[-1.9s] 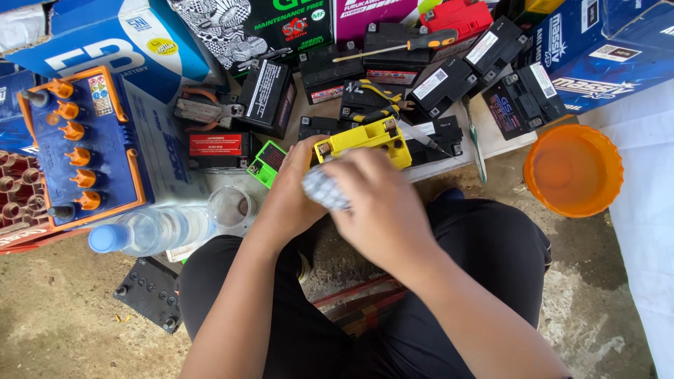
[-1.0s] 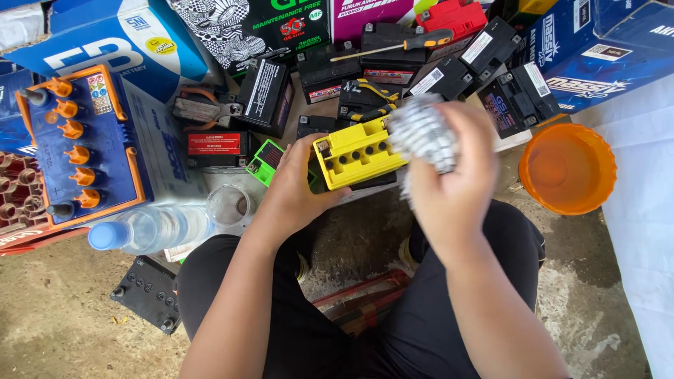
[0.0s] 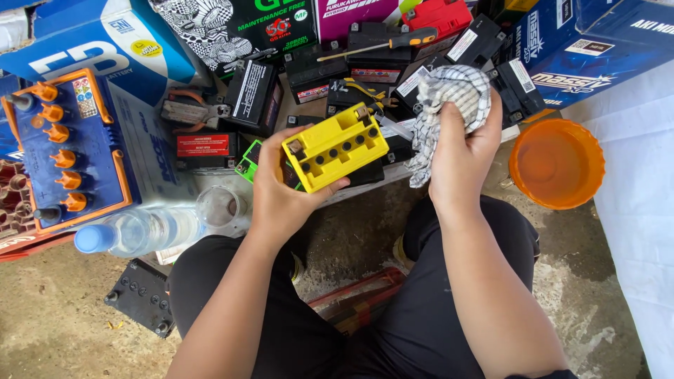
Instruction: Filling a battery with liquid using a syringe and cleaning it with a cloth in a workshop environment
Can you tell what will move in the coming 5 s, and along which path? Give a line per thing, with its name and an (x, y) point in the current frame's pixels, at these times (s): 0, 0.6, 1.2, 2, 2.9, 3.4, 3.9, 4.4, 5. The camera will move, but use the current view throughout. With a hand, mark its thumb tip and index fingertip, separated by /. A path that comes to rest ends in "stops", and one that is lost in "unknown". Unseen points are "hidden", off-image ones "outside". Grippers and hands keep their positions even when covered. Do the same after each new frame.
yellow battery: (335, 147) (340, 161) (343, 163) (343, 165) (329, 169) (330, 167) (335, 163) (335, 161) (328, 160)
checkered cloth: (448, 111) (367, 169) (354, 182) (408, 157) (355, 152) (352, 148) (374, 128) (424, 97) (358, 195)
left hand: (341, 184)/(291, 132) (352, 193)/(316, 143) (349, 194)/(315, 147) (350, 195)/(312, 147) (346, 194)/(312, 146) (350, 192)/(308, 148) (350, 193)/(309, 150) (353, 203)/(302, 136) (317, 194)/(318, 177)
right hand: (444, 110)/(467, 85) (359, 170)/(368, 161) (349, 178)/(356, 174) (398, 153)/(411, 128) (365, 171)/(354, 121) (352, 171)/(340, 137) (376, 134)/(374, 105) (446, 84)/(451, 58) (387, 159)/(353, 150)

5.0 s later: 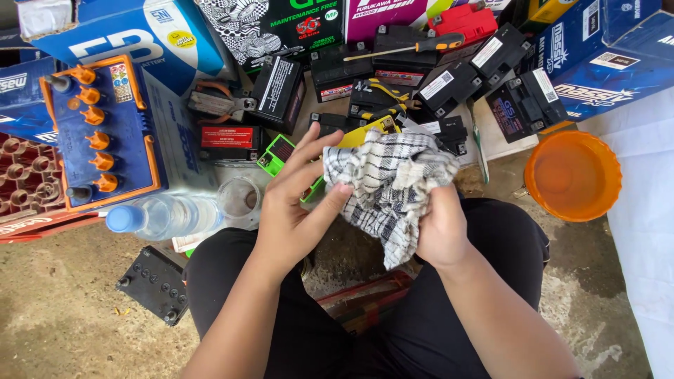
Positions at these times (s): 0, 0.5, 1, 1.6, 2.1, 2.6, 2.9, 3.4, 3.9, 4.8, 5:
yellow battery: (363, 137) (363, 137) (363, 137) (358, 155) (367, 154) (367, 148) (363, 154) (365, 156) (368, 158) (358, 158) (348, 148)
checkered cloth: (388, 187) (350, 235) (359, 254) (404, 137) (457, 146) (386, 179) (414, 164) (420, 157) (427, 152) (413, 134) (397, 140)
left hand: (347, 184)/(350, 167) (368, 237)/(353, 232) (345, 223)/(341, 207) (360, 190)/(327, 118) (364, 191)/(323, 117) (359, 192)/(329, 121) (362, 193)/(330, 120) (366, 193)/(331, 122) stops
right hand: (419, 154)/(385, 143) (377, 271)/(402, 160) (376, 265)/(361, 218) (375, 182)/(375, 150) (472, 162)/(483, 129) (358, 199)/(344, 178) (385, 182)/(375, 164) (397, 177)/(388, 162) (402, 177)/(392, 160) (378, 172)/(363, 151) (357, 181)/(337, 163)

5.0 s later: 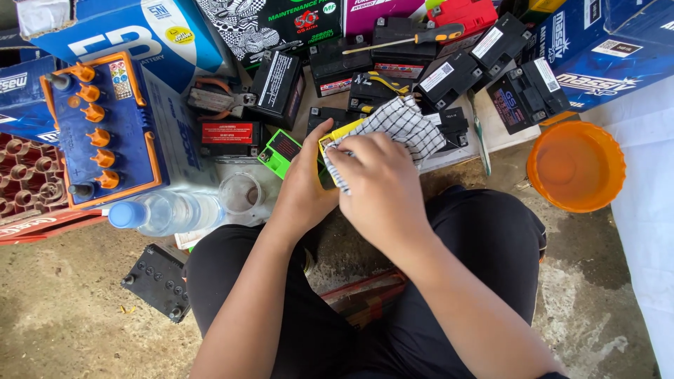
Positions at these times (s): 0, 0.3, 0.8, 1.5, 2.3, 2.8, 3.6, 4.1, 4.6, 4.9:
yellow battery: (342, 140) (356, 149) (357, 149) (357, 149) (357, 148) (363, 146) (363, 147) (362, 146) (353, 150) (353, 150)
checkered cloth: (392, 132) (411, 125) (400, 131) (398, 138) (399, 134) (482, 119) (448, 127) (437, 152) (424, 145) (443, 104)
left hand: (358, 189)/(331, 117) (364, 185)/(329, 114) (364, 186)/(330, 115) (364, 186)/(329, 115) (365, 186)/(331, 115) (360, 186)/(331, 121) (361, 186)/(329, 116) (360, 185)/(326, 114) (333, 185)/(308, 109) (315, 157)/(302, 87)
right hand: (353, 173)/(333, 156) (389, 163)/(371, 151) (390, 152)/(378, 140) (399, 153)/(389, 140) (393, 162)/(380, 142) (502, 127)/(527, 108) (452, 124)/(460, 104) (445, 151)/(440, 129) (434, 148)/(454, 112) (453, 116)/(488, 63)

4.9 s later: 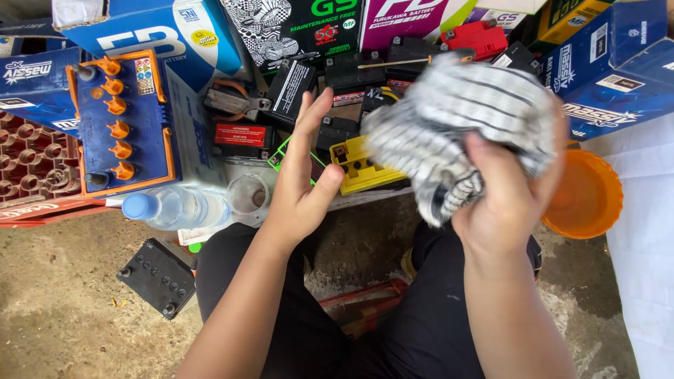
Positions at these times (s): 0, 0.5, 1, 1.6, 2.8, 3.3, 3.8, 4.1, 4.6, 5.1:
yellow battery: (365, 164) (365, 164) (365, 164) (365, 164) (375, 163) (376, 165) (371, 165) (373, 166) (397, 178) (409, 217)
checkered cloth: (461, 128) (334, 106) outside outside stops
green and white toothbrush: (486, 161) (486, 161) (486, 161) (486, 161) (471, 112) (464, 94) stops
left hand: (338, 170)/(329, 101) (287, 81)/(289, 74) outside (330, 124)/(301, 60) (384, 195)/(358, 114) (384, 201)/(352, 116) (376, 197)/(342, 112) (375, 196)/(346, 116) (378, 194)/(387, 171) (382, 207)/(393, 186)
right hand: (472, 141)/(509, 95) (418, 124)/(438, 81) (384, 198)/(404, 102) (499, 146)/(510, 130) (497, 122)/(485, 112) (493, 94)/(479, 78) (448, 160)/(444, 90) (386, 198)/(384, 117) (417, 182)/(409, 160) (440, 238)/(442, 263)

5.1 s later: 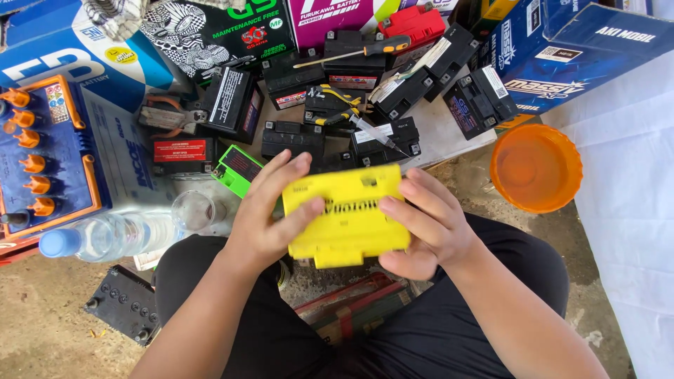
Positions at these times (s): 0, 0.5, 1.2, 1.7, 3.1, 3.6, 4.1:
yellow battery: (345, 215) (341, 201) (362, 206) (358, 193) (351, 215) (351, 207) (352, 208)
left hand: (318, 207)/(319, 186) (315, 196)/(307, 164) (351, 226)/(334, 167) (329, 219)/(312, 128) (341, 245)/(320, 177) (340, 234)/(322, 175) (339, 234)/(321, 170)
right hand: (375, 234)/(370, 261) (371, 248)/(392, 146) (375, 216)/(386, 147) (377, 221)/(409, 133) (356, 239)/(371, 174) (357, 230)/(370, 165) (358, 230)/(371, 163)

